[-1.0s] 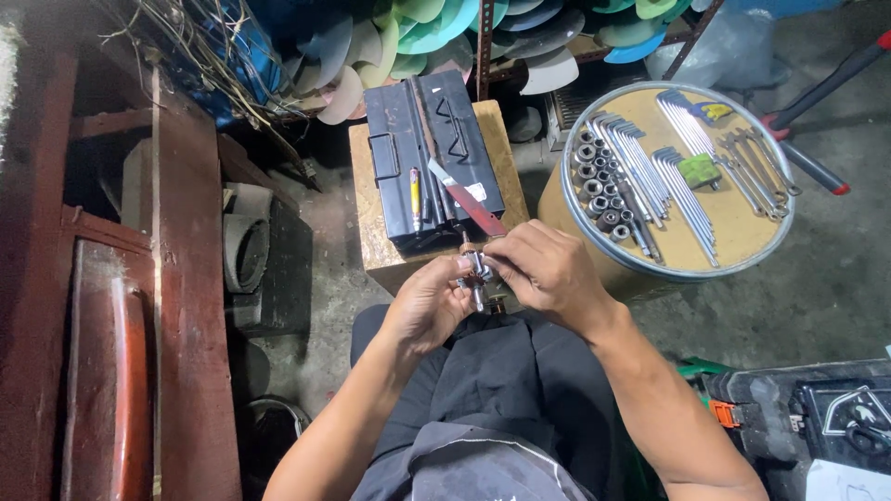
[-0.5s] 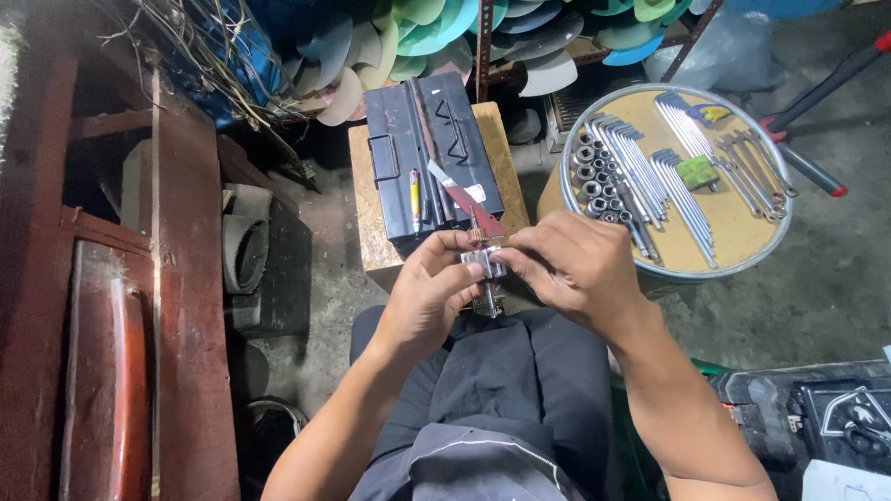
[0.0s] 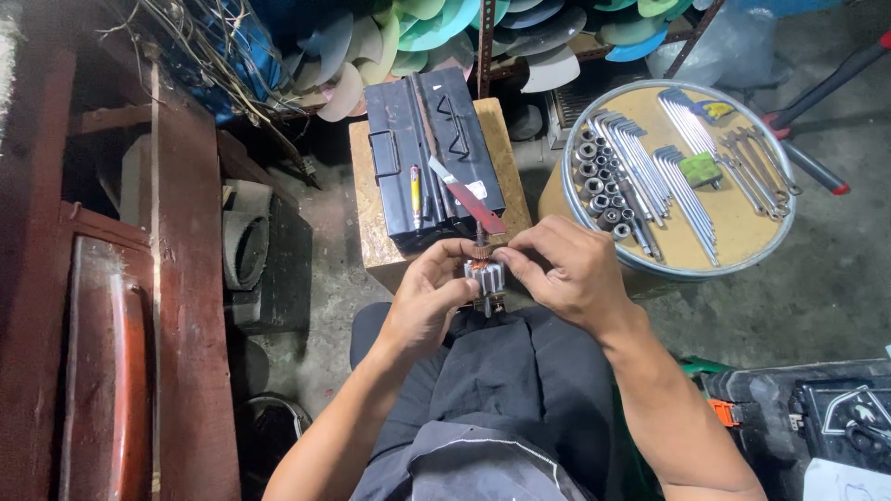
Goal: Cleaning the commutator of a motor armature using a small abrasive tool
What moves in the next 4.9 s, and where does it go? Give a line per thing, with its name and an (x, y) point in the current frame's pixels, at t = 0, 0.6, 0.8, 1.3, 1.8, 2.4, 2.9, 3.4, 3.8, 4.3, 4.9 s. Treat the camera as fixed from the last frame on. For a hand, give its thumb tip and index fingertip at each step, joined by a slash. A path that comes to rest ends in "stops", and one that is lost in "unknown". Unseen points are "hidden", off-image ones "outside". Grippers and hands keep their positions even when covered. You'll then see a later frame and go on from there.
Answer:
motor armature with copper windings: (484, 277) (481, 280) (481, 279) (479, 279) (477, 277) (468, 256) (469, 250) (472, 255) (472, 263) (478, 268) (490, 229)
left hand: (480, 287)/(477, 251) (466, 288)/(476, 248) (465, 288)/(477, 248) (463, 286)/(476, 249) (459, 286)/(476, 250) (453, 265)/(471, 239) (452, 257)/(473, 235) (463, 251)/(468, 250) (473, 254)/(469, 257) (480, 259)/(477, 260) (487, 231)/(480, 207)
right hand: (500, 249)/(511, 252) (506, 254)/(519, 262) (506, 255)/(519, 263) (506, 256)/(518, 264) (503, 257)/(515, 266) (499, 263)/(499, 268) (499, 271)/(492, 272) (493, 272)/(486, 264) (488, 258)/(482, 253) (485, 255)/(485, 249) (510, 213)/(510, 203)

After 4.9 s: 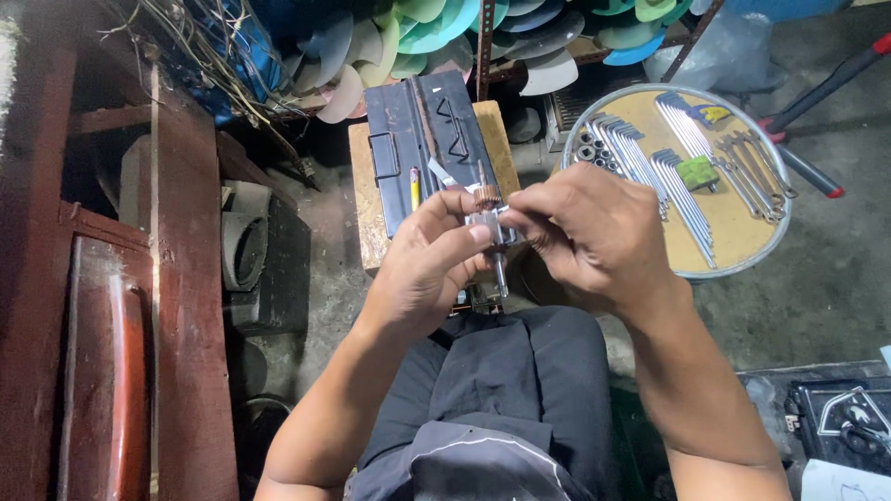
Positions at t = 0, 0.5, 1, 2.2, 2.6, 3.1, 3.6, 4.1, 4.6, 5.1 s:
motor armature with copper windings: (491, 230) (482, 265) (483, 279) (478, 281) (479, 281) (470, 265) (469, 259) (472, 256) (477, 272) (481, 272)
left hand: (488, 231)/(481, 208) (482, 273)/(474, 246) (472, 287)/(478, 251) (465, 293)/(476, 254) (464, 294)/(476, 254) (451, 274)/(470, 243) (451, 267)/(467, 243) (459, 259)/(467, 247) (478, 263)/(470, 263) (479, 269)/(473, 262)
right hand: (511, 214)/(511, 204) (492, 242)/(497, 241) (504, 252)/(506, 252) (509, 258)/(513, 257) (506, 261)/(510, 261) (504, 266)/(496, 263) (500, 283)/(493, 277) (497, 280)/(488, 277) (489, 260)/(490, 257) (489, 251)/(493, 250)

